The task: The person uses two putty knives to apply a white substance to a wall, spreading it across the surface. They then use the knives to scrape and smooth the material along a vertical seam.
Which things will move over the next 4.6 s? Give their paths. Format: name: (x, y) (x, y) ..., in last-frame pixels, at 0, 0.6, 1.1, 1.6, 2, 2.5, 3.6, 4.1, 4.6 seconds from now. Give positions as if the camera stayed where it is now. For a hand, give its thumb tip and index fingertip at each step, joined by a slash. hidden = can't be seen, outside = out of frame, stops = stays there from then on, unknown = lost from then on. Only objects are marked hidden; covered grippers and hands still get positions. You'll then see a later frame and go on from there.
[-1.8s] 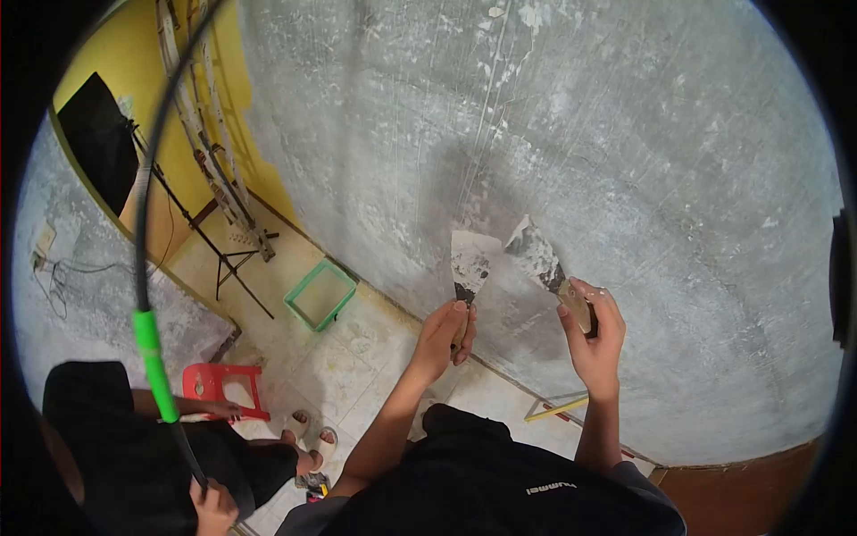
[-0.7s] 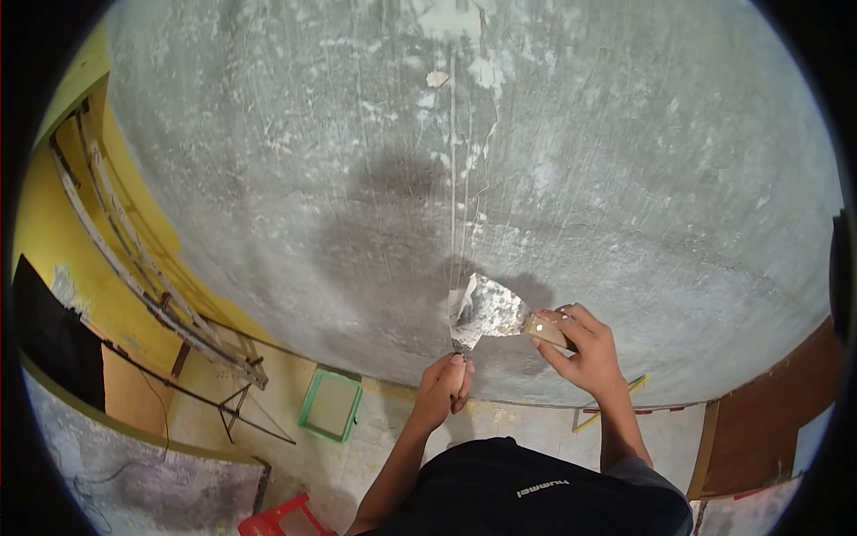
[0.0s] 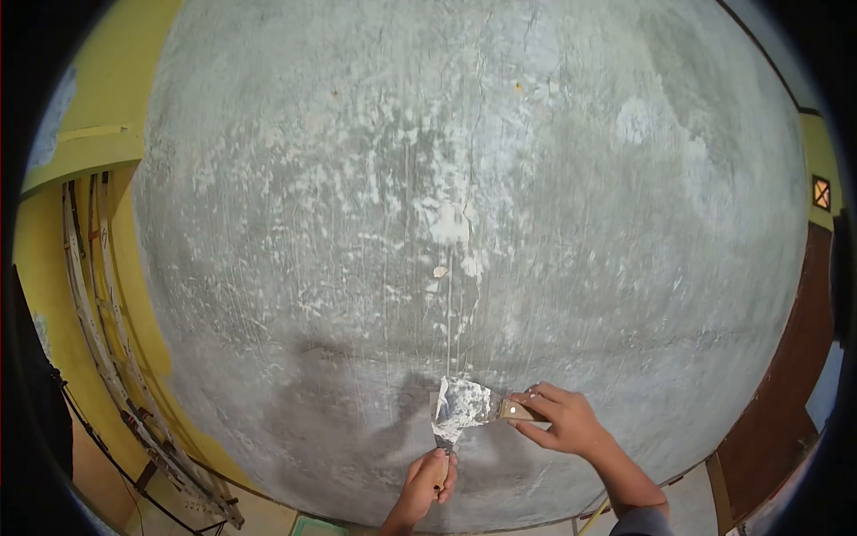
wooden-handled putty knife: (446, 441) (419, 394) (404, 421) (389, 473) (373, 492) (388, 490) (459, 475) (472, 476) (477, 474)
wider wooden-handled putty knife: (490, 406) (501, 312) (473, 349) (455, 415) (450, 446) (507, 415) (512, 401) (513, 447) (516, 453)
left hand: (437, 450)/(456, 462) (411, 398)/(429, 417) (393, 426)/(413, 445) (383, 479)/(403, 495) (368, 499)/(390, 511) (377, 497)/(400, 511) (451, 482)/(473, 485) (474, 483)/(485, 491) (483, 487)/(475, 495)
right hand: (520, 421)/(516, 396) (537, 334)/(532, 299) (511, 372)/(507, 340) (485, 428)/(487, 404) (477, 458)/(477, 437) (519, 436)/(516, 423) (530, 401)/(514, 413) (532, 441)/(516, 462) (537, 447)/(522, 467)

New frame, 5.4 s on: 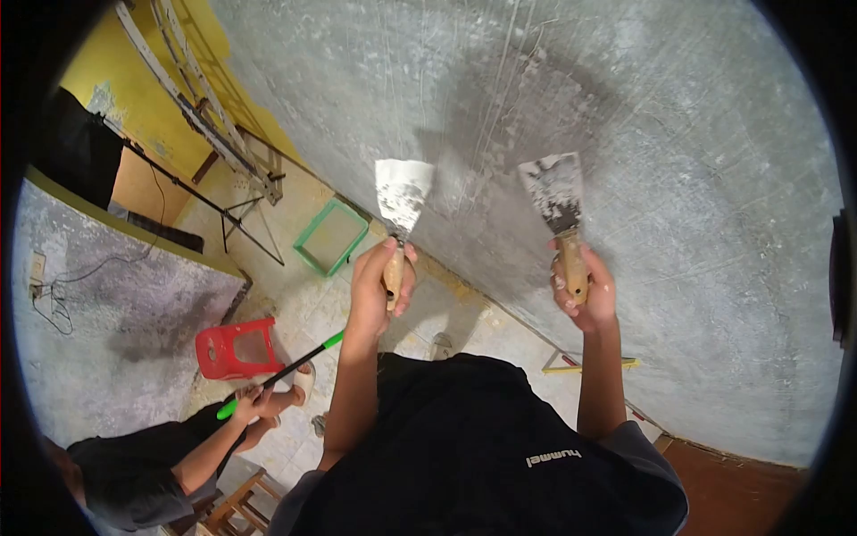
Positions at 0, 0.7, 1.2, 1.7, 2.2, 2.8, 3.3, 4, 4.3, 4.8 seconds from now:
wooden-handled putty knife: (398, 232) (349, 293) (346, 282) (369, 292) (398, 281) (428, 253) (419, 228) (436, 206) (449, 206) (462, 194)
wider wooden-handled putty knife: (564, 224) (531, 264) (542, 259) (538, 249) (583, 201) (603, 64) (618, 61) (609, 63) (648, 111) (581, 171)
left hand: (386, 238)/(411, 257) (342, 300)/(365, 308) (337, 288)/(360, 299) (361, 298)/(385, 311) (387, 289)/(410, 304) (418, 262)/(442, 281) (408, 234)/(432, 258) (423, 214)/(448, 238) (437, 210)/(461, 235) (451, 200)/(473, 225)
right hand: (588, 243)/(548, 244) (544, 273)/(522, 281) (555, 269)/(533, 275) (554, 262)/(529, 268) (597, 225)/(581, 225) (626, 101)/(624, 78) (643, 104)/(640, 76) (638, 109)/(633, 78) (669, 157)/(669, 125) (613, 221)/(616, 183)

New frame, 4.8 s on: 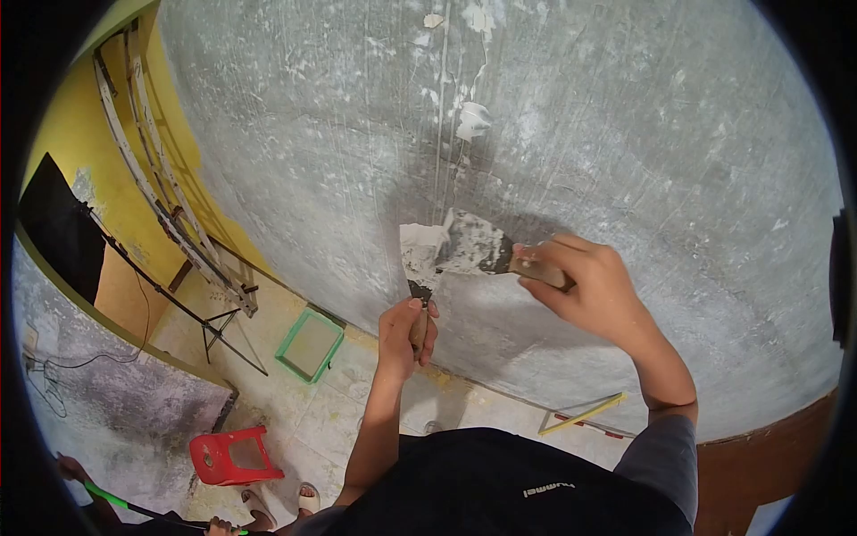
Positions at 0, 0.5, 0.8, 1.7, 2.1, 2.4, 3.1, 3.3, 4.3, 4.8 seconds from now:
wooden-handled putty knife: (420, 291) (413, 272) (407, 265) (406, 257) (416, 258) (421, 256) (413, 256) (410, 254) (417, 259) (425, 265)
wider wooden-handled putty knife: (502, 255) (518, 158) (506, 153) (509, 165) (522, 161) (514, 197) (500, 199) (516, 154) (505, 154) (523, 149)
left hand: (413, 298)/(434, 314) (404, 277)/(428, 293) (397, 270)/(422, 287) (396, 263)/(420, 282) (407, 262)/(430, 283) (412, 262)/(433, 282) (407, 263)/(427, 282) (402, 260)/(424, 278) (410, 265)/(430, 284) (418, 270)/(436, 289)
right hand: (534, 284)/(530, 255) (541, 183)/(534, 165) (533, 182)/(525, 161) (538, 196)/(523, 169) (546, 188)/(538, 166) (534, 226)/(541, 203) (527, 223)/(520, 193) (538, 182)/(533, 158) (532, 176)/(524, 160) (542, 169)/(544, 154)

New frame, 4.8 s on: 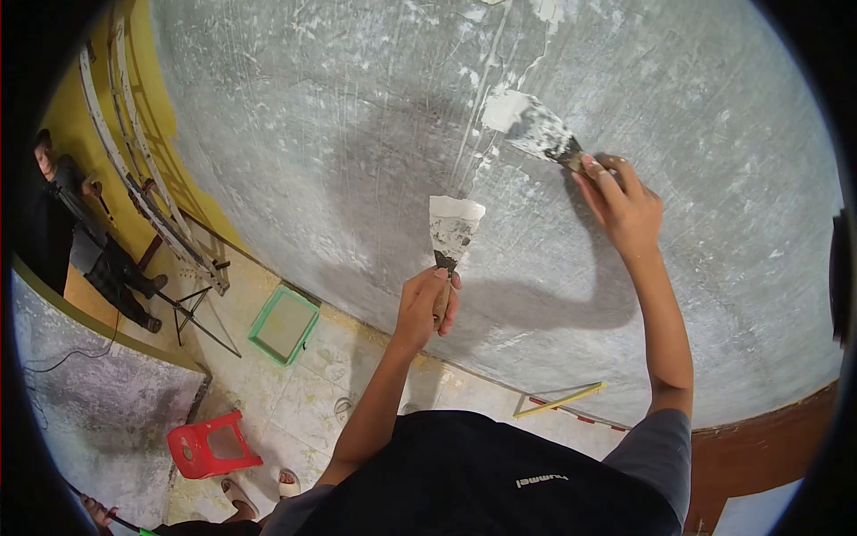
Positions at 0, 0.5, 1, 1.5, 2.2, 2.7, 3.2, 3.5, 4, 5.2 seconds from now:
wooden-handled putty knife: (446, 261) (446, 262) (442, 263) (442, 269) (421, 285) (409, 273) (380, 272) (387, 277) (373, 273) (379, 241)
wider wooden-handled putty knife: (568, 153) (546, 140) (571, 166) (602, 178) (548, 238) (533, 166) (552, 180) (530, 166) (542, 219) (486, 217)
left hand: (439, 267)/(456, 288) (439, 268)/(457, 288) (438, 269)/(455, 290) (436, 274)/(455, 293) (414, 293)/(440, 306) (400, 279)/(425, 297) (371, 277)/(395, 297) (375, 283)/(399, 303) (364, 280)/(386, 300) (371, 245)/(388, 269)
right hand: (583, 176)/(590, 162) (565, 169)/(572, 155) (580, 186)/(599, 175) (606, 204)/(623, 193) (568, 262)/(576, 238) (548, 191)/(558, 179) (564, 200)/(573, 189) (543, 189)/(555, 183) (538, 242)/(557, 232) (486, 232)/(499, 220)

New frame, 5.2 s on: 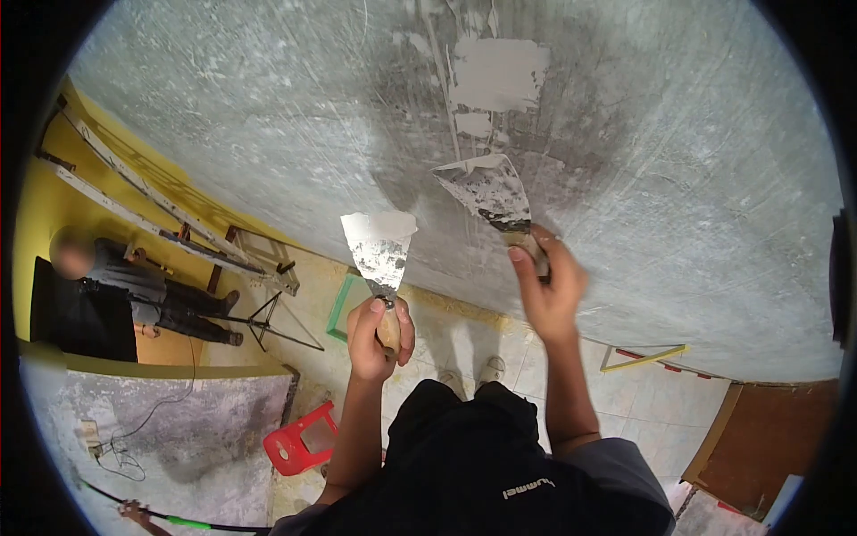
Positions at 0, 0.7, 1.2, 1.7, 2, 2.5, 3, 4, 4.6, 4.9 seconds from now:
wooden-handled putty knife: (383, 289) (369, 288) (352, 295) (364, 294) (370, 287) (373, 290) (372, 289) (373, 282) stops
wider wooden-handled putty knife: (513, 226) (581, 158) (576, 170) (593, 185) (519, 162) (616, 218) (580, 220) (595, 187) (569, 220) (553, 174)
left hand: (372, 300)/(402, 317) (355, 296)/(381, 317) (338, 303)/(364, 326) (350, 301)/(374, 323) (357, 295)/(381, 318) (359, 298)/(383, 321) (361, 297)/(384, 320) (362, 290)/(385, 313) stops
right hand: (516, 249)/(533, 228) (600, 188)/(648, 198) (596, 199)/(646, 210) (608, 213)/(654, 234) (546, 198)/(607, 217) (624, 254)/(652, 263) (585, 256)/(615, 255) (631, 215)/(608, 198) (592, 255)/(599, 221) (579, 211)/(590, 184)

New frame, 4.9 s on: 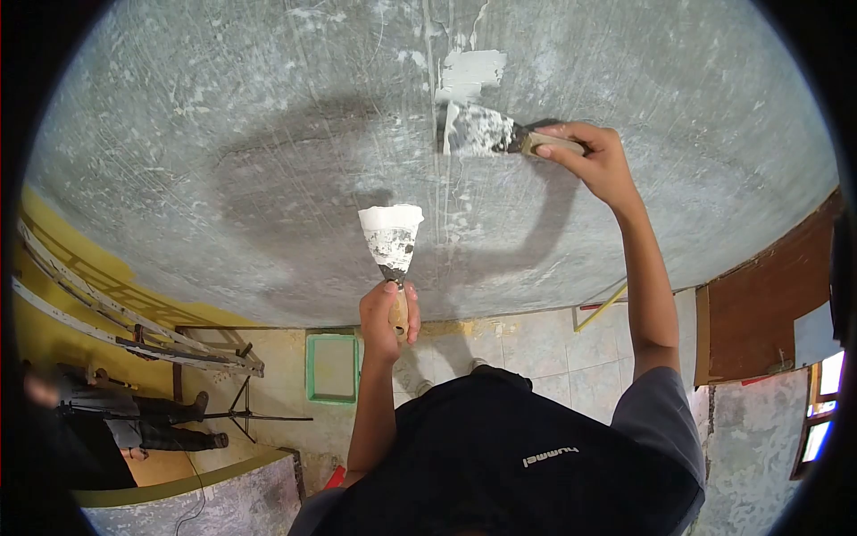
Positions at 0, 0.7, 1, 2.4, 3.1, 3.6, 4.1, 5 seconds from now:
wider wooden-handled putty knife: (516, 138) (551, 136) (527, 130) (548, 184) (539, 180) (535, 122) (521, 136) (506, 141)
right hand: (543, 154)/(541, 138) (570, 146)/(581, 139) (552, 141)/(570, 140) (568, 206)/(568, 190) (562, 197)/(559, 188) (565, 136)/(564, 123) (549, 151)/(551, 137) (539, 158)/(541, 145)

